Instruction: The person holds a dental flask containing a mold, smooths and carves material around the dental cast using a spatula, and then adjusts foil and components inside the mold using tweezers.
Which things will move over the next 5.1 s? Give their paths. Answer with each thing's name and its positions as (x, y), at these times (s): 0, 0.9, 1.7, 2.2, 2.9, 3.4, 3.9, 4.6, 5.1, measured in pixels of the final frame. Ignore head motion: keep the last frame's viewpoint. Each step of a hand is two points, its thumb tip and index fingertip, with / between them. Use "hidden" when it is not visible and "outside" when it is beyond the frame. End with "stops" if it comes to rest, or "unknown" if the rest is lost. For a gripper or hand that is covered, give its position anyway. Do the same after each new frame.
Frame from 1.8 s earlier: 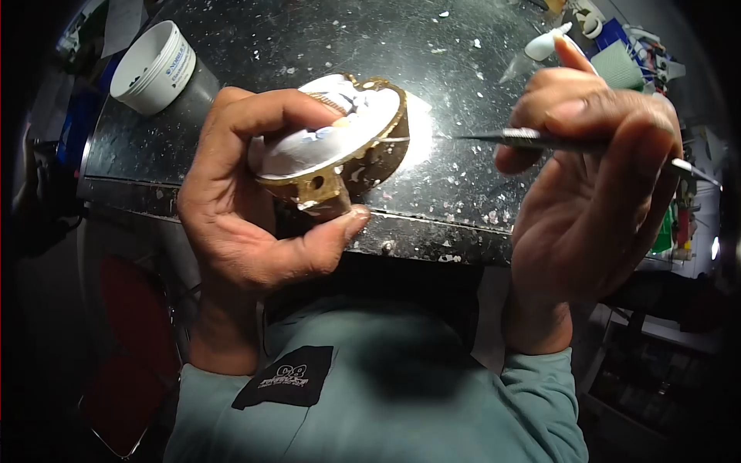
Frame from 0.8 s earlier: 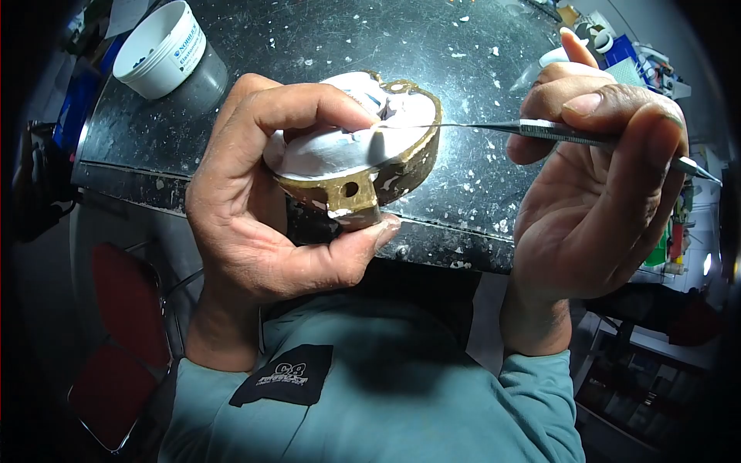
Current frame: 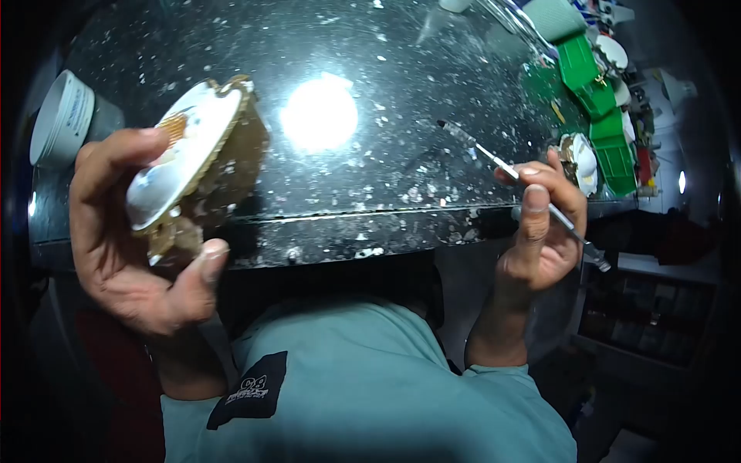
brass dental flask with plaster mold: (199, 162) (200, 165) (184, 173) (181, 175) (184, 172) (241, 166) (255, 158) (250, 164) (238, 163)
double-ended metal spatula: (527, 189) (509, 237) (353, 107) (338, 102) (446, 55) (506, 216) (476, 222) (467, 239) (421, 235)
left hand: (216, 252)/(145, 129) (215, 250)/(152, 133) (228, 267)/(160, 148) (228, 275)/(160, 153) (227, 277)/(159, 151) (267, 257)/(222, 161) (294, 247)/(237, 163) (291, 256)/(227, 164) (290, 263)/(232, 173)
right hand: (527, 188)/(527, 175) (521, 241)/(501, 227) (655, 74)/(421, 12) (631, 67)/(403, 25) (642, 104)/(506, 20) (495, 229)/(499, 210) (471, 247)/(472, 225) (488, 266)/(475, 239) (527, 267)/(472, 225)

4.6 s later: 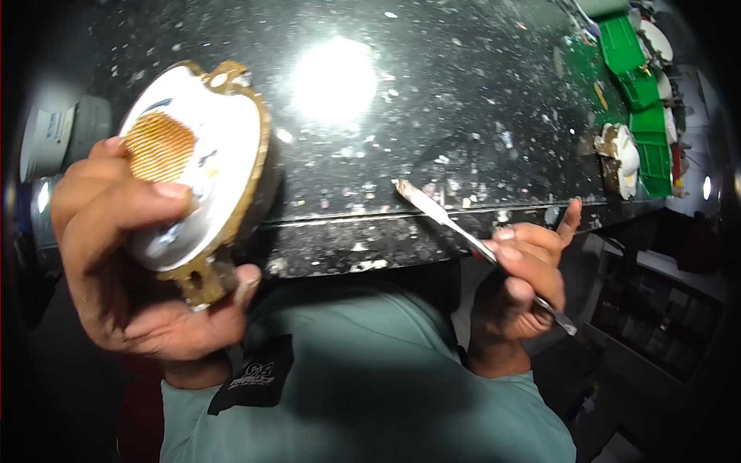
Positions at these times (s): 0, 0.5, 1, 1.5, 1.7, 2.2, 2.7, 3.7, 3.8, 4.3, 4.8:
brass dental flask with plaster mold: (199, 174) (185, 174) (186, 170) (181, 172) (175, 174) (177, 173) (181, 171) (203, 161) (201, 161) (200, 162) (210, 164)
double-ended metal spatula: (492, 257) (425, 288) (415, 287) (394, 299) (395, 306) (390, 307) (394, 312) (548, 217) (548, 218) (563, 216) (550, 219)
left hand: (265, 280)/(165, 183) (263, 288)/(167, 197) (257, 293)/(171, 206) (257, 296)/(168, 203) (263, 318)/(164, 198) (261, 332)/(168, 200) (259, 292)/(164, 198) (259, 272)/(216, 172) (256, 272)/(217, 172) (263, 266)/(200, 164) (259, 262)/(201, 159)
right hand: (513, 298)/(502, 256) (564, 360)/(503, 297) (480, 338)/(476, 282) (504, 401)/(474, 320) (500, 412)/(480, 326) (407, 319)/(461, 317) (467, 334)/(495, 300) (610, 244)/(572, 205) (609, 243)/(571, 206) (609, 246)/(583, 210) (575, 246)/(551, 220)

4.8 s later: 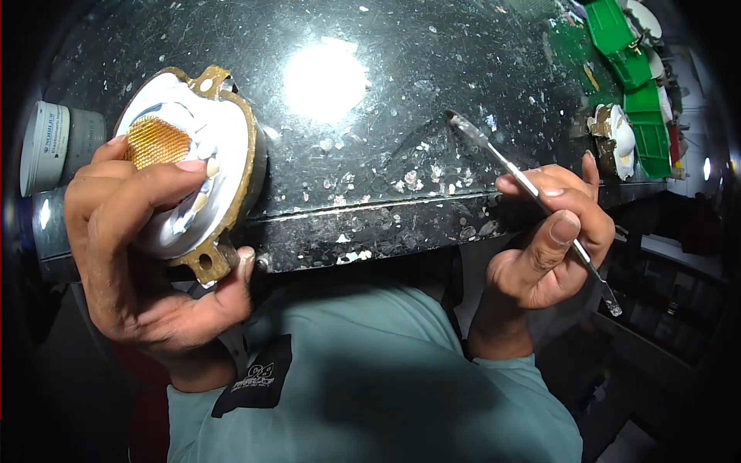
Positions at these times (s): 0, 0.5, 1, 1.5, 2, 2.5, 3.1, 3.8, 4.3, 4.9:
brass dental flask with plaster mold: (191, 164) (187, 164) (184, 167) (196, 166) (197, 160) (223, 138) (56, 209) outside outside outside
double-ended metal spatula: (538, 199) (481, 171) (409, 213) (421, 229) (448, 224) (491, 182) outside hidden hidden outside
left hand: (244, 258)/(181, 160) (241, 264)/(190, 168) (254, 267)/(190, 181) (273, 273)/(216, 186) (293, 282)/(220, 174) (308, 253)/(242, 154) unknown
right hand: (566, 226)/(540, 201) (645, 223)/(528, 150) (622, 303)/(434, 184) (590, 329)/(471, 215) (625, 295)/(509, 199) (681, 216)/(572, 137) outside unknown

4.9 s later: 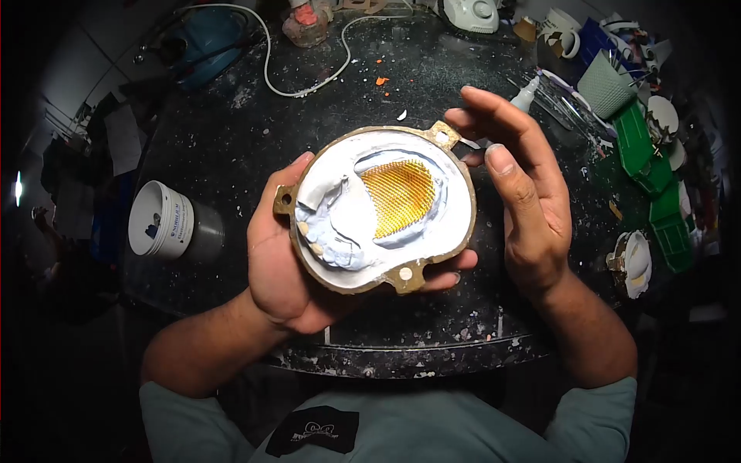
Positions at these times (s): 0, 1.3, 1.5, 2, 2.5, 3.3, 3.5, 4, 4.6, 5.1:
brass dental flask with plaster mold: (382, 211) (378, 290) (378, 294) (364, 231) (365, 257) (365, 229) (360, 225) (357, 224) (356, 227) (345, 230)
left hand: (303, 142)/(415, 150) (298, 152)/(415, 191) (293, 155)/(407, 187) (237, 152)/(352, 141) (243, 155)/(358, 149) (268, 170)/(317, 167) (252, 160)/(334, 146) (259, 174)/(348, 143) (259, 182)/(350, 145) (250, 169)/(353, 147)
right hand: (501, 156)/(465, 102) (532, 398)/(430, 176) (466, 406)/(401, 161) (426, 321)/(415, 139) (405, 360)/(454, 161) (408, 314)/(441, 123) (407, 312)/(421, 126) (403, 291)/(408, 130) (402, 293)/(408, 133) unknown

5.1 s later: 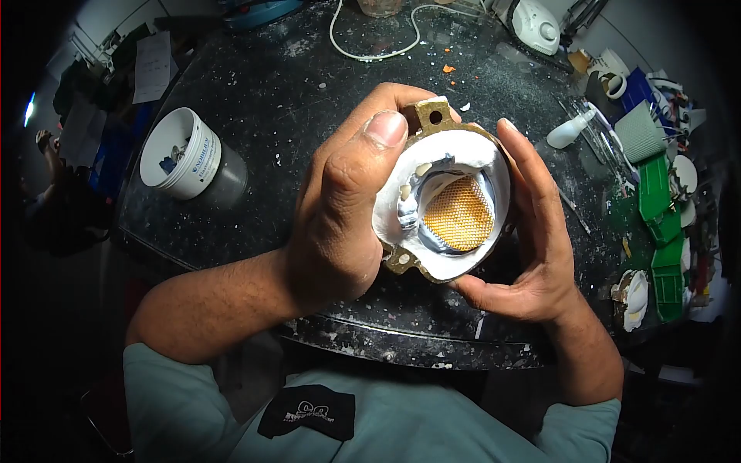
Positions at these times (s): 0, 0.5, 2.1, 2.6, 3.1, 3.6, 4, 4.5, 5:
brass dental flask with plaster mold: (442, 199) (442, 200) (443, 201) (444, 202) (442, 203) (439, 204) (439, 201) (467, 224) (465, 216)
left hand: (371, 103)/(453, 121) (371, 102)/(452, 122) (411, 149)/(450, 121) (414, 151)/(446, 117) (418, 150)/(449, 120) (370, 107)/(453, 121) (364, 84)/(457, 119) (368, 169)/(396, 104) (380, 179)/(385, 104)

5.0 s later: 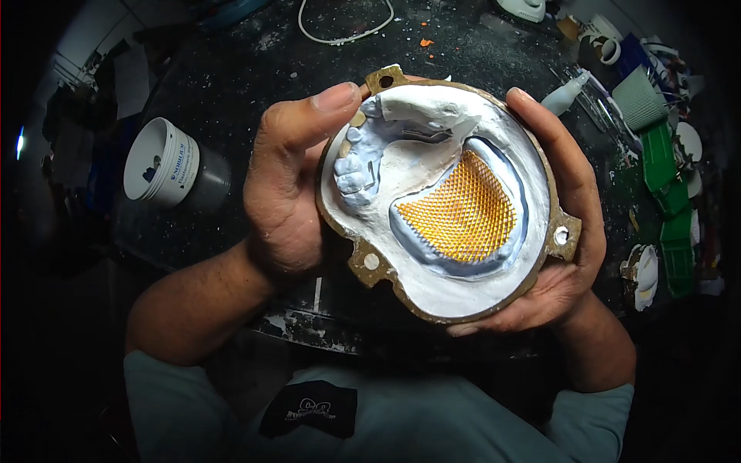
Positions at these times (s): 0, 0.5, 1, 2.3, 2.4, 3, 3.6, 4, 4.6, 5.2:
brass dental flask with plaster mold: (438, 199) (449, 163) outside (379, 97) (382, 99) (387, 136) (350, 108) (343, 110) (341, 119) (345, 124)
metal tweezers: hidden hidden hidden hidden hidden (590, 123) (566, 185) (495, 269) stops
left hand: (339, 165)/(334, 83) (275, 108)/(349, 58) (193, 23)/outside (277, 67)/(387, 45) (279, 60)/(394, 42) (267, 37)/(420, 60) (220, 46)/(370, 18) (199, 108)/(297, 46) (179, 193)/(235, 109) (180, 154)/(279, 71)
right hand: (449, 336)/(525, 96) (484, 280)/(538, 65) unknown

